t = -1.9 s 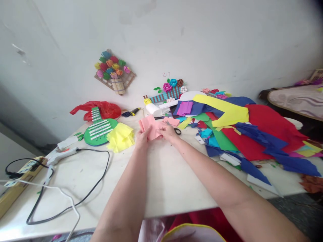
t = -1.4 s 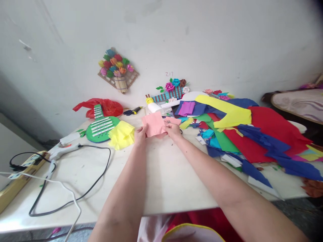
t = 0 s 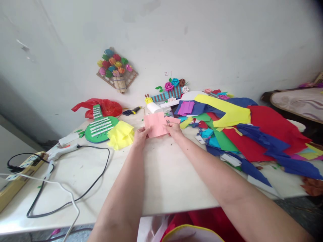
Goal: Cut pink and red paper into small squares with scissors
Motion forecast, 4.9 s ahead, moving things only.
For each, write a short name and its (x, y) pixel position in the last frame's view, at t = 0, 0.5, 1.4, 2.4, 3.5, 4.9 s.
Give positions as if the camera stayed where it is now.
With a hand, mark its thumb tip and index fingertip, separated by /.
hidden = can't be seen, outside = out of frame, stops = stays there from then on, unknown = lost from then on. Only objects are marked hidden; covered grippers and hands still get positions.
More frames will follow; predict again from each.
black-handled scissors: (170, 128) (169, 128) (169, 128) (169, 127) (170, 129) (188, 123)
long pink paper strip: (171, 122) (171, 122) (167, 125) (157, 126) (155, 125) (159, 125)
stack of pink paper squares: (155, 124) (154, 124) (152, 122) (120, 126) stops
right hand: (161, 124)/(164, 128) (162, 123)/(164, 129) (163, 121)/(163, 125) (164, 123)/(164, 127) (168, 123)/(168, 124) (181, 124)/(181, 120)

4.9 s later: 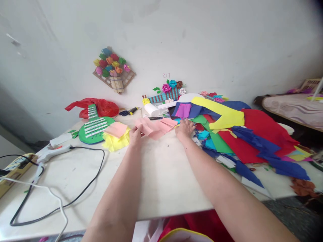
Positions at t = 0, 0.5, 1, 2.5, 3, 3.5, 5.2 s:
left hand: (143, 124)/(143, 125) (151, 125)/(152, 125) (150, 133)/(146, 135) (150, 127)/(147, 131) (142, 126)/(141, 129) (147, 125)/(148, 127) (143, 125)/(149, 125)
right hand: (178, 126)/(179, 122) (159, 125)/(160, 126) (165, 125)/(164, 123) unknown

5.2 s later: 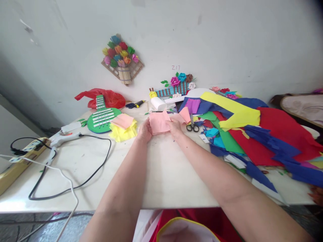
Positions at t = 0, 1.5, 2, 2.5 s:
left hand: (149, 118)/(155, 118) (157, 124)/(157, 121) (155, 124)/(153, 122) (154, 125)/(152, 124)

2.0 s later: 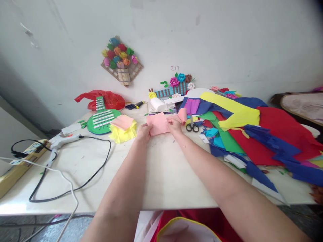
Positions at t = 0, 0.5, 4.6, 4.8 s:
left hand: (155, 125)/(153, 123) (154, 126)/(152, 124) (149, 129)/(148, 128) (149, 126)/(148, 127)
right hand: (166, 123)/(167, 124) (165, 123)/(165, 125) (152, 130)/(152, 125) (152, 130)/(153, 125)

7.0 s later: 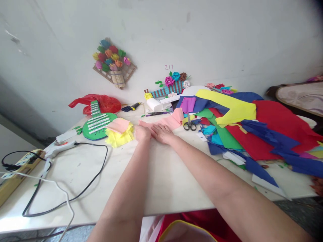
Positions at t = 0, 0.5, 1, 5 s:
left hand: (144, 128)/(141, 127) (145, 128)/(142, 127) (152, 125)/(145, 127) (152, 120)/(151, 121)

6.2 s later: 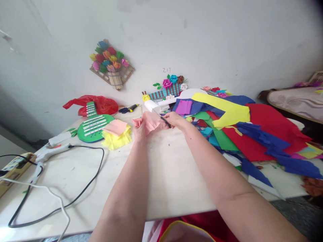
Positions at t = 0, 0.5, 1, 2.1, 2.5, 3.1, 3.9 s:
black-handled scissors: (165, 120) (165, 126) (169, 128) (169, 128) (160, 129) (158, 129) (157, 129)
right hand: (156, 119)/(161, 123) (160, 130)/(165, 129) (167, 131)/(171, 134) (166, 127)/(170, 133) (157, 128)/(161, 134) (154, 130)/(159, 133) (154, 130)/(156, 134)

